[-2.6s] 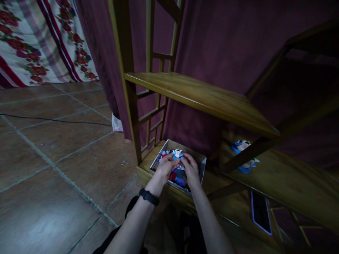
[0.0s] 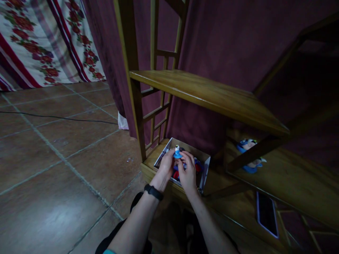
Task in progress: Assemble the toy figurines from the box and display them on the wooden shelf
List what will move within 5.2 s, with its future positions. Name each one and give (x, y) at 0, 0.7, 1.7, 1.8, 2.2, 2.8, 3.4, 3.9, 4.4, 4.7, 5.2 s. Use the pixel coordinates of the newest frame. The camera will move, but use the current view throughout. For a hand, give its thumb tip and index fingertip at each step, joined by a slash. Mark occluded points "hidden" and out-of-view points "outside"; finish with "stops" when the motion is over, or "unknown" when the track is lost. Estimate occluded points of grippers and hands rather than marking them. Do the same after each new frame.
small blue and white figurine: (177, 152) (184, 153) (189, 153) (190, 154) (191, 155) (190, 156) (188, 153) (185, 154) stops
left hand: (177, 150)/(179, 151) (184, 154)/(180, 151) (186, 162)/(185, 153) (185, 162)/(186, 153) (186, 164)/(187, 155) (187, 164)/(187, 158) (189, 157)/(187, 156) (183, 156)/(182, 155) (182, 156)/(180, 155) stops
right hand: (182, 162)/(180, 153) (187, 156)/(187, 152) (190, 157)/(191, 154) (190, 158)/(192, 155) (191, 159)/(192, 153) (192, 159)/(193, 153) (193, 155)/(193, 152) (190, 156)/(190, 153) (189, 156)/(190, 154) stops

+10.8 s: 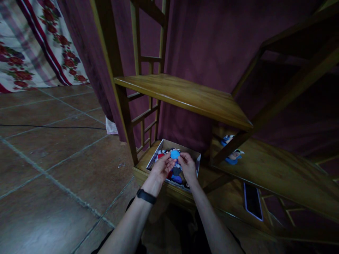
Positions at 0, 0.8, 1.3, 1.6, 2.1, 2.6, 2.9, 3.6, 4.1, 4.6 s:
left hand: (171, 154)/(172, 155) (173, 157)/(173, 150) (172, 156)/(170, 151) (173, 157)/(172, 153) (173, 157)/(173, 154) (174, 158)/(174, 156) stops

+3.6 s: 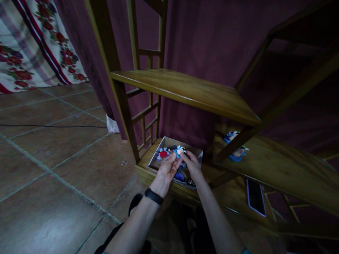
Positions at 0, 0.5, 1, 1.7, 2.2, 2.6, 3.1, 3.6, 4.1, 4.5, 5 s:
left hand: (176, 154)/(176, 153) (177, 154)/(175, 149) (179, 155)/(177, 150) (178, 155)/(174, 151) (177, 156)/(174, 151) (177, 154)/(174, 149) (180, 154)/(178, 150) (178, 151)/(176, 147) (178, 155)/(175, 151) (180, 155)/(176, 146) (181, 157)/(179, 145)

